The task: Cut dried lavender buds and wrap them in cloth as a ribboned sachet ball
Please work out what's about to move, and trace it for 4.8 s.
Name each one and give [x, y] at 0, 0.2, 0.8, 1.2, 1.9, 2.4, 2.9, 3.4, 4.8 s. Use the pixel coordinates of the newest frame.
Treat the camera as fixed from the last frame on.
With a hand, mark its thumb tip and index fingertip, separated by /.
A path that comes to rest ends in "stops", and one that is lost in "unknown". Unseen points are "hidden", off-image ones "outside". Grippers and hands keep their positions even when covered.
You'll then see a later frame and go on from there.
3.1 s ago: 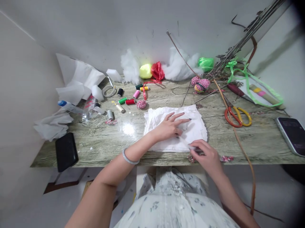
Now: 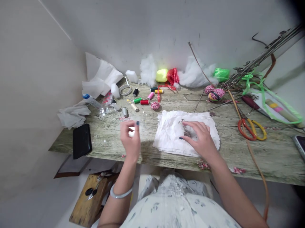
cotton pad with lavender buds: [186, 130] [186, 130] [186, 130] [186, 130] [189, 130] [188, 132] [187, 131] [192, 123] [185, 129]
small white cotton tuft: [132, 131] [176, 136] [180, 78] hidden hidden hidden hidden hidden hidden
left hand: [138, 125]/[138, 126] [173, 138]/[175, 138] [143, 135]/[147, 131] [158, 134]/[153, 130] [154, 139]/[157, 127] [152, 141]/[164, 141] [156, 142]/[167, 138] [180, 139]/[187, 137] [173, 116]/[167, 113]
right hand: [182, 137]/[182, 124] [181, 140]/[177, 133] [181, 82]/[178, 61] [218, 143]/[229, 132] [219, 152]/[212, 140] [211, 146]/[205, 147] [217, 148]/[206, 140] [199, 140]/[200, 138] [200, 120]/[201, 113]

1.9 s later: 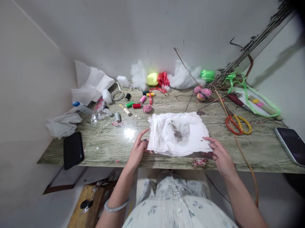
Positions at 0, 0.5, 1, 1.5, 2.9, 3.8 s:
cotton pad with lavender buds: [177, 130] [177, 132] [177, 131] [181, 124] [176, 129] [176, 129]
left hand: [147, 141]/[149, 130] [146, 144]/[157, 143] [149, 145]/[160, 139] [172, 140]/[178, 138] [164, 118]/[159, 115] [174, 114]/[173, 109]
right hand: [210, 149]/[203, 139] [202, 144]/[197, 145] [207, 145]/[198, 138] [190, 139]/[191, 138] [190, 119]/[191, 113] [192, 120]/[194, 114]

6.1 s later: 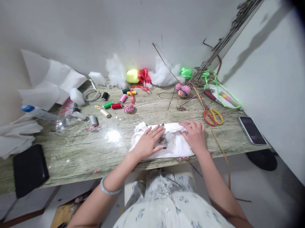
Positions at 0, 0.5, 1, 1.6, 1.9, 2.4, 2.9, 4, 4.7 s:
white cloth: [166, 141] [165, 142] [161, 142] [152, 143] [153, 144] [153, 144] [156, 145] [164, 146] [162, 143]
left hand: [165, 148]/[166, 131] [168, 140]/[167, 133] [171, 143]/[170, 131] [140, 126]/[142, 121] [149, 136]/[143, 120] [138, 142]/[146, 142] [143, 141]/[157, 136] [163, 137]/[169, 134] [164, 135]/[164, 135]
right hand: [185, 131]/[180, 126] [184, 133]/[178, 133] [180, 131]/[182, 126] [172, 135]/[163, 132] [171, 135]/[164, 131] [169, 137]/[163, 132] [168, 138]/[161, 133] [174, 140]/[168, 139] [168, 145]/[162, 144]

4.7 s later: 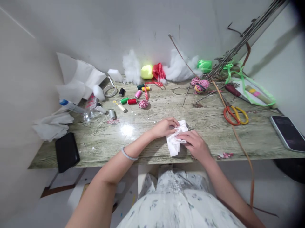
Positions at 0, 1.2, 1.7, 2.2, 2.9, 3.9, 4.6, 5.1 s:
white cloth: [176, 139] [180, 129] [176, 131] [176, 131] [178, 133] [178, 142] [171, 143] [172, 138]
left hand: [179, 130]/[179, 131] [176, 129]/[173, 132] [174, 127]/[175, 124] [174, 127]/[164, 125] [177, 142]/[178, 135] [183, 160]/[184, 126] [179, 148]/[179, 138] [166, 131]/[170, 134]
right hand: [183, 141]/[176, 139] [186, 130]/[190, 120] [181, 130]/[175, 125] [178, 138]/[176, 127] [180, 138]/[176, 124] [185, 141]/[174, 135] [186, 143]/[183, 127] [181, 135]/[181, 134]

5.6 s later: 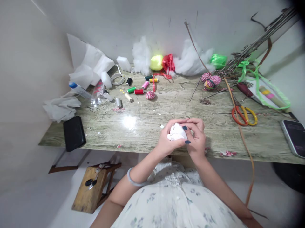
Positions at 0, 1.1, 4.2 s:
white cloth: [177, 132] hidden [157, 112]
left hand: [189, 139]/[186, 122] [183, 118]/[187, 120] [162, 102]/[161, 110]
right hand: [185, 127]/[180, 129] [181, 130]/[179, 116] [255, 84]/[261, 90]

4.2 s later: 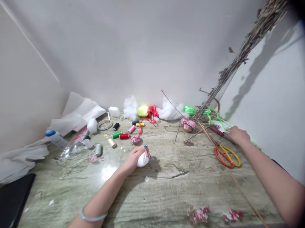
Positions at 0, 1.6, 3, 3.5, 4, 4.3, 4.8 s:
white cloth: [143, 159] [124, 144] hidden [155, 175] [150, 162] [147, 158] [157, 164]
light green ribbon: [219, 123] [170, 136] [167, 130] stops
left hand: [148, 148]/[147, 156] [125, 135]/[125, 136] unknown
right hand: [224, 126]/[231, 131] [182, 144]/[181, 149] [161, 174]/[155, 169] [166, 173]/[158, 175] [171, 154]/[164, 150] [166, 158]/[162, 160] [156, 168]/[156, 160]

